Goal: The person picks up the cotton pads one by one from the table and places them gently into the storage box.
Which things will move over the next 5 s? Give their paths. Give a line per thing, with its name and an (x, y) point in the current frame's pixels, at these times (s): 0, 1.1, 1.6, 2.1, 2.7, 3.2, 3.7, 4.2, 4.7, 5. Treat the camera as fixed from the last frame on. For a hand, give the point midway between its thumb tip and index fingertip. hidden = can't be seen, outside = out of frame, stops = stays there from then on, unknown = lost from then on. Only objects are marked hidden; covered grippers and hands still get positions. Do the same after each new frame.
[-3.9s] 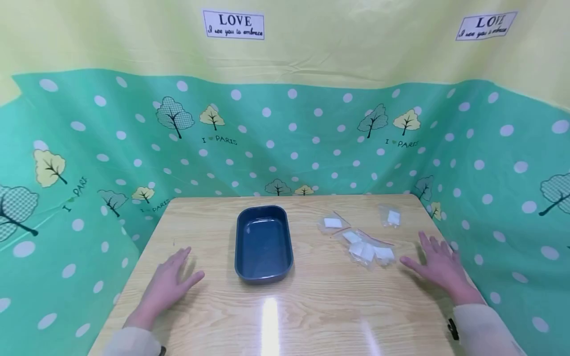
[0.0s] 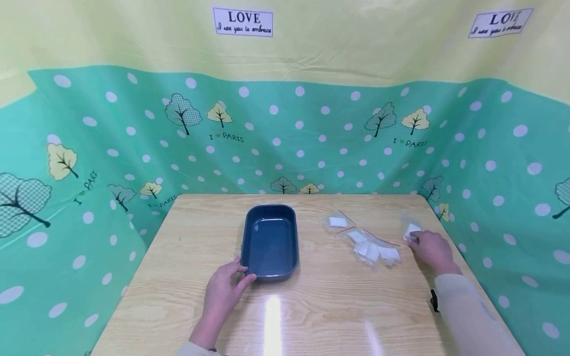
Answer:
cotton pad in clear plastic bag: (411, 230) (408, 229) (407, 229) (396, 226) (381, 226) (367, 229) (356, 230) (345, 229) (334, 233) (329, 234)
right hand: (410, 241) (412, 235) (412, 232) (401, 229) (386, 229) (374, 233) (361, 235) (350, 237) (338, 240) (333, 243)

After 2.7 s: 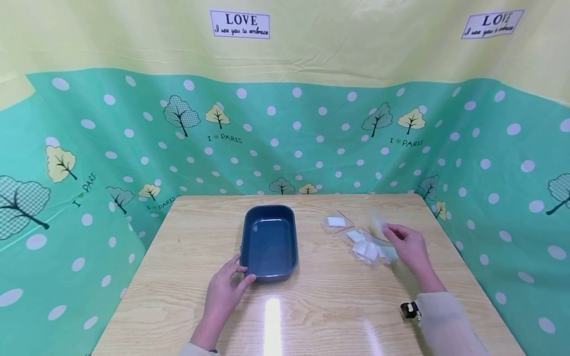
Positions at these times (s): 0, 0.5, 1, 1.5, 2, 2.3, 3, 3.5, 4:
cotton pad in clear plastic bag: (379, 224) (365, 228) (354, 229) (343, 229) (333, 232) (327, 233) (318, 236) (313, 238) (307, 235)
right hand: (383, 227) (372, 231) (360, 234) (348, 236) (336, 239) (332, 242) (322, 245) (318, 246) (312, 242)

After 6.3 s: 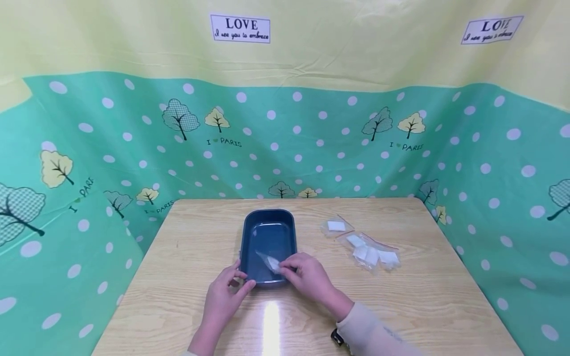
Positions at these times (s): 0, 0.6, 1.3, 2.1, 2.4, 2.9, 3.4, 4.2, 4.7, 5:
cotton pad in clear plastic bag: (388, 257) (388, 257) (388, 257) (388, 257) (390, 256) (386, 254) (385, 251) (390, 244) (382, 237) (362, 232)
right hand: (276, 271) (275, 273) (275, 272) (381, 251) (385, 258) (386, 262) (386, 259) (393, 249) (384, 243) (363, 240)

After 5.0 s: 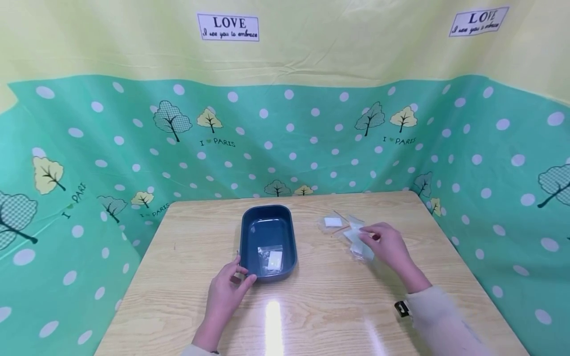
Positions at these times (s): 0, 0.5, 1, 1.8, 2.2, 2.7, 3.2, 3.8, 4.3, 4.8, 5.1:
cotton pad in clear plastic bag: (357, 226) (316, 227) (285, 237) (276, 257) stops
right hand: (359, 235) (317, 238) (290, 246) (280, 252) (282, 256) (287, 256) (293, 259) (339, 253) (369, 244) (368, 253) (373, 254)

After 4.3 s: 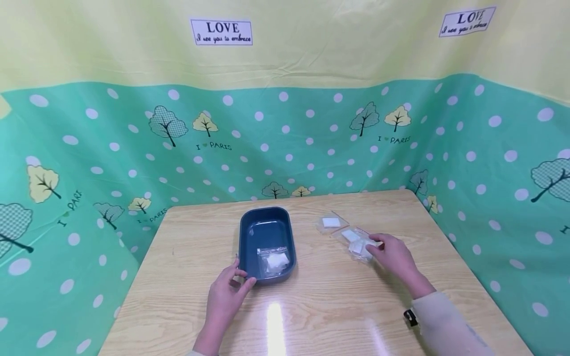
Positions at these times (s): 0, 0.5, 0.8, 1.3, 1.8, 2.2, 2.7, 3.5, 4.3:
cotton pad in clear plastic bag: (367, 248) (368, 248) (371, 247) (371, 245) (372, 245) (370, 244) (369, 228) (320, 229) (270, 240)
right hand: (367, 244) (366, 252) (371, 254) (373, 252) (376, 250) (378, 248) (382, 228) (331, 221) (281, 234)

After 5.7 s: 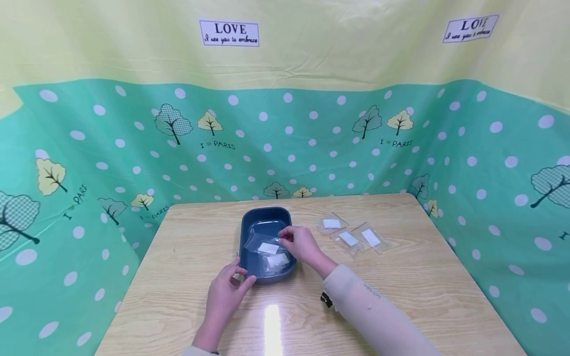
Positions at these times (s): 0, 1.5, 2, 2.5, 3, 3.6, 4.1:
right hand: (276, 240) (276, 240) (275, 240) (275, 240) (275, 240) (327, 225) (377, 236)

